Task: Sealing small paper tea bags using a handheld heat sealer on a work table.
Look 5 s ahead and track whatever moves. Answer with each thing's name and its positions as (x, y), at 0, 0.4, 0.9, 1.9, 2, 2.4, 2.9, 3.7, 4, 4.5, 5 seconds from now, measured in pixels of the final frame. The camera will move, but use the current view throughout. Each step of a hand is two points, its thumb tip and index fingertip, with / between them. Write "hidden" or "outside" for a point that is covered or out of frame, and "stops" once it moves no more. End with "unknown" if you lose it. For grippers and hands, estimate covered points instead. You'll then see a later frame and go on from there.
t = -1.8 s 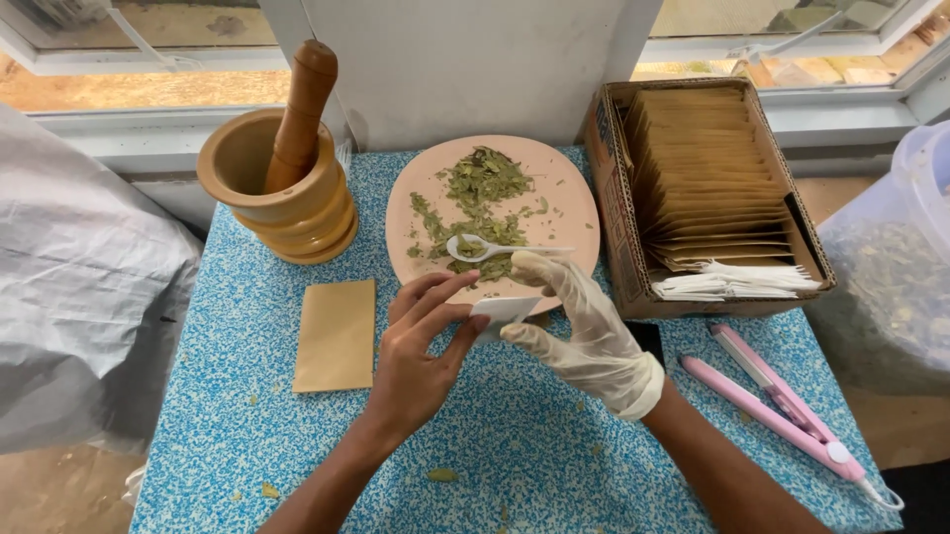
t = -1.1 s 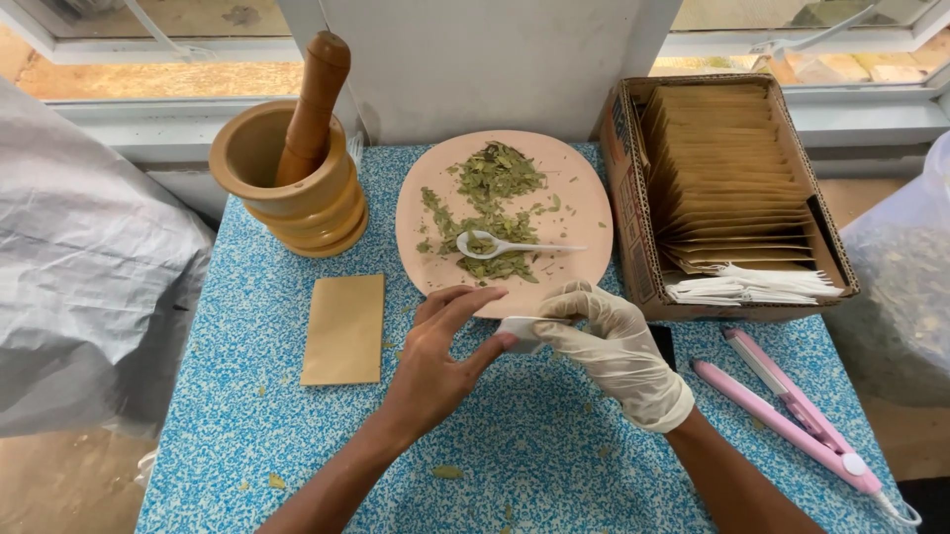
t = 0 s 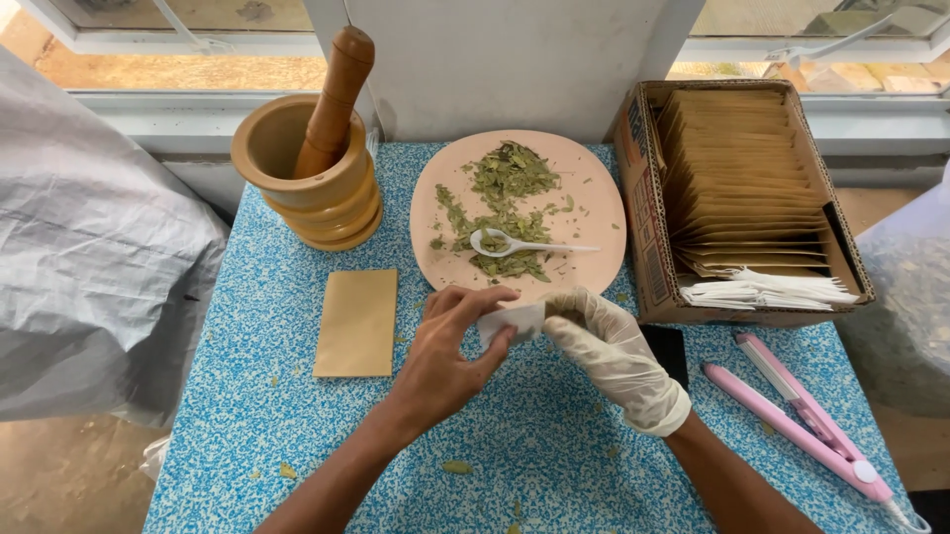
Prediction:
white paper tea bag: (509, 323) (466, 296) (414, 298) (412, 301) (381, 289) (350, 273) stops
brown kraft paper pouch: (356, 323) (356, 323) (356, 323) (356, 323) (356, 323) (356, 323) (356, 323) (367, 320) (368, 318) (371, 300) (428, 267)
left hand: (506, 338)/(514, 301) (468, 305)/(475, 265) (419, 311)/(424, 290) (410, 324)/(424, 318) (379, 305)/(393, 301) (355, 280)/(365, 276) stops
right hand: (541, 321)/(536, 311) (498, 281)/(485, 266) (453, 286)/(423, 261) (431, 310)/(429, 293) (419, 293)/(421, 278) (379, 286)/(381, 265) (386, 286)/(402, 275) (368, 256)/(385, 256) (366, 259)/(386, 261) (375, 252)/(387, 254) (453, 222)/(464, 225)

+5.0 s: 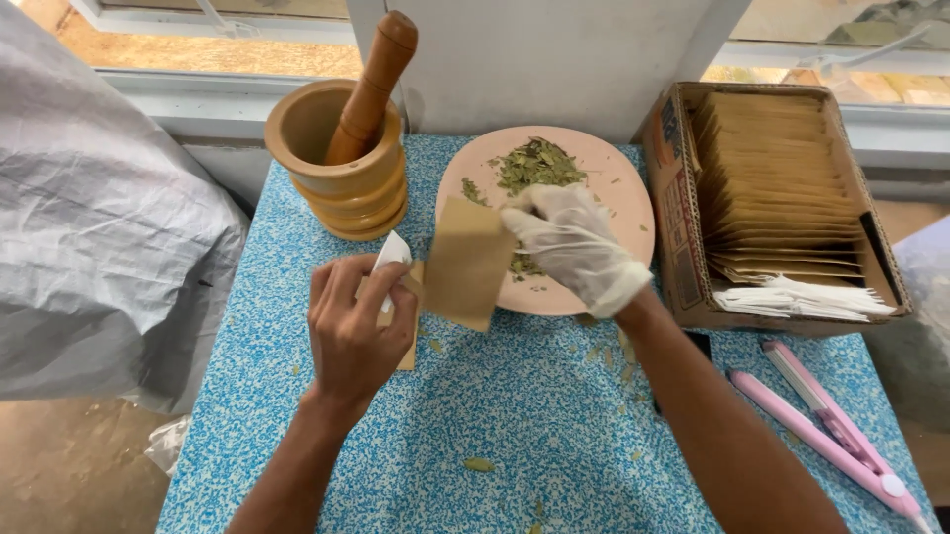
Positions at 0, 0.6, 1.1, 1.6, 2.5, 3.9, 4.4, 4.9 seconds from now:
white paper tea bag: (392, 266) (517, 270) (510, 300) (512, 297) (519, 303) (524, 293) (541, 310) (534, 318)
brown kraft paper pouch: (466, 263) (596, 297) (580, 311) (581, 331) (584, 339) (617, 343) (601, 363) (604, 359)
left hand: (391, 275)/(406, 272) (542, 289)/(535, 289) (544, 308)/(533, 309) (538, 304)/(537, 310) (549, 318)/(543, 318) (555, 338)/(543, 315) (546, 335)/(556, 328) (550, 338)/(550, 334)
right hand: (488, 218)/(496, 222) (615, 295)/(612, 296) (546, 333)/(557, 322) (549, 295)/(543, 283) (541, 336)/(547, 308) (573, 326)/(567, 306) (568, 341)/(572, 328) (577, 335)/(577, 328)

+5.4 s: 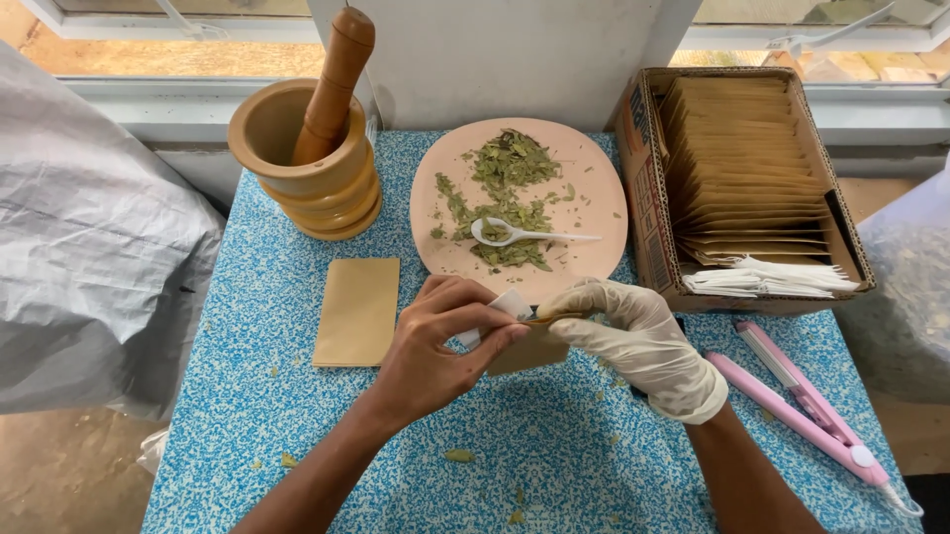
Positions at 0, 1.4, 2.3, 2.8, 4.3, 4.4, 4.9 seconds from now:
white paper tea bag: (499, 311) (454, 278) (479, 294) (479, 294) (499, 269) stops
brown kraft paper pouch: (528, 343) (530, 249) (476, 287) (476, 286) (475, 310) stops
left hand: (518, 329)/(515, 332) (490, 287)/(473, 287) (507, 313)/(497, 320) (507, 313)/(497, 315) (530, 330)/(503, 273) (529, 329)/(502, 272) (533, 331)/(510, 276)
right hand: (545, 328)/(542, 318) (579, 251)/(571, 254) (525, 307)/(525, 297) (529, 314)/(504, 292) (511, 308)/(514, 289) (509, 312)/(514, 293) (500, 316)/(498, 294)

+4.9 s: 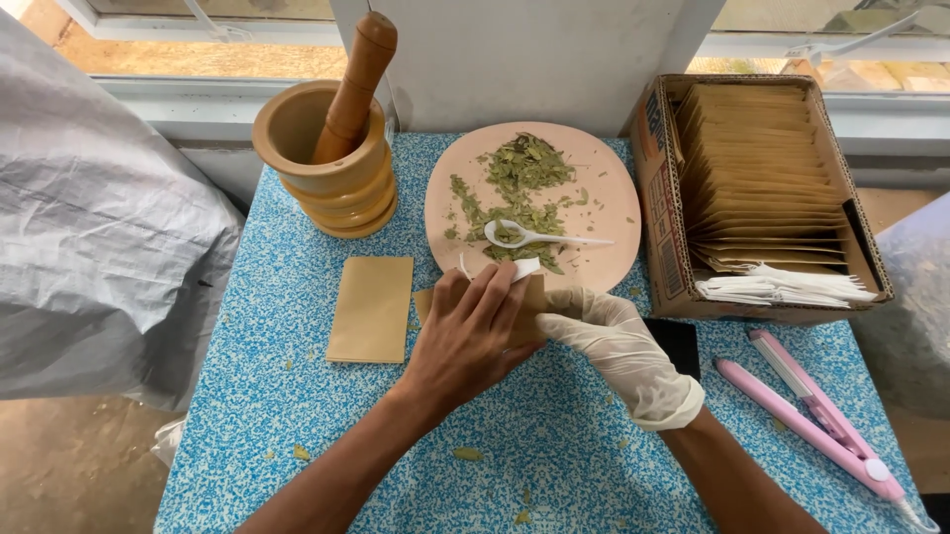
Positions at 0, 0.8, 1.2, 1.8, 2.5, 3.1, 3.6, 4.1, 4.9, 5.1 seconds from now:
white paper tea bag: (520, 270) (523, 268) (526, 270) (523, 267) (520, 270) (491, 246) (477, 282) (471, 273) (469, 283) (471, 284)
brown kraft paper pouch: (490, 311) (493, 311) (498, 313) (511, 312) (525, 316) (554, 302) (566, 293) (558, 293) (563, 282) (566, 281)
left hand: (546, 331)/(525, 275) (552, 335)/(527, 277) (556, 342)/(526, 285) (555, 341)/(525, 283) (553, 347)/(530, 278) (535, 326)/(497, 240) (510, 292)/(506, 287) (499, 283)/(495, 278) (506, 287)/(498, 284) (509, 293)/(501, 287)
right hand: (514, 314)/(512, 294) (518, 330)/(513, 310) (514, 332)/(510, 310) (512, 338)/(504, 315) (539, 342)/(522, 313) (566, 303)/(557, 298) (581, 298)/(562, 282) (599, 293)/(572, 282) (607, 295)/(581, 268) (606, 292)/(583, 264)

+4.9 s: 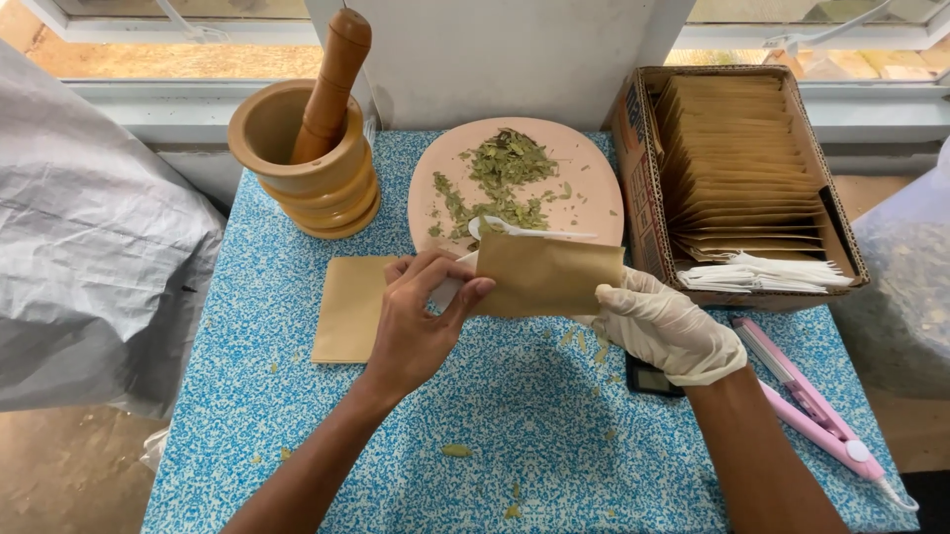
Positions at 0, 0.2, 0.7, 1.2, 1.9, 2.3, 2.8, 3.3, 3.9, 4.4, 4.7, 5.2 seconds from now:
white paper tea bag: (453, 279) (455, 280) (454, 284) (457, 287) (452, 273) (447, 262) (433, 253) (541, 277) (532, 282) (524, 275) (523, 271) (516, 265)
brown kraft paper pouch: (548, 276) (550, 274) (549, 272) (553, 272) (541, 283) (531, 283) (522, 289) (494, 331) (486, 335) (483, 330) (480, 325) (476, 321)
left hand: (490, 282)/(482, 280) (493, 288)/(485, 282) (490, 290)/(480, 282) (495, 287)/(483, 284) (484, 277)/(478, 276) (472, 266)/(473, 268) (453, 254)/(452, 259) (558, 408)/(541, 279) (557, 385)/(541, 293) (550, 368)/(537, 283) (547, 363)/(532, 280) (536, 349)/(524, 273)
right hand: (592, 288)/(566, 261) (591, 284)/(567, 257) (601, 287)/(573, 255) (600, 279)/(566, 251) (595, 283)/(554, 256) (592, 285)/(553, 262) (585, 289)/(545, 269) (559, 275)/(494, 302) (574, 278)/(537, 297) (579, 275)/(505, 302) (592, 264)/(514, 295) (585, 254)/(517, 279)

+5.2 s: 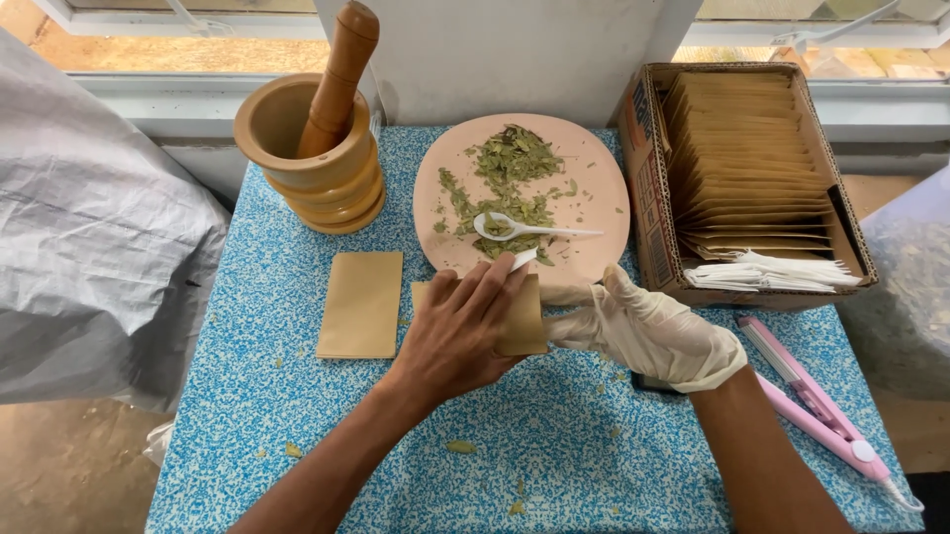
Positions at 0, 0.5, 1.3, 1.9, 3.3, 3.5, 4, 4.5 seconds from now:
white paper tea bag: (520, 261) (518, 260) (572, 270) (569, 272) (559, 276) (555, 276) (546, 282) (545, 283)
brown kraft paper pouch: (479, 316) (478, 316) (498, 336) (469, 306) stops
left hand: (539, 346)/(528, 268) (533, 343)/(527, 268) (542, 371)/(557, 294) (534, 327)/(507, 254) (532, 323)/(490, 256) (533, 325)/(493, 256) (524, 328)/(495, 255) (524, 330)/(499, 253)
right hand: (590, 250)/(520, 275) (609, 254)/(548, 272) (576, 268)/(574, 256) (539, 278)/(556, 274) (528, 279)/(553, 266) (526, 286)/(551, 271) (544, 292)/(564, 273) (538, 292)/(556, 278)

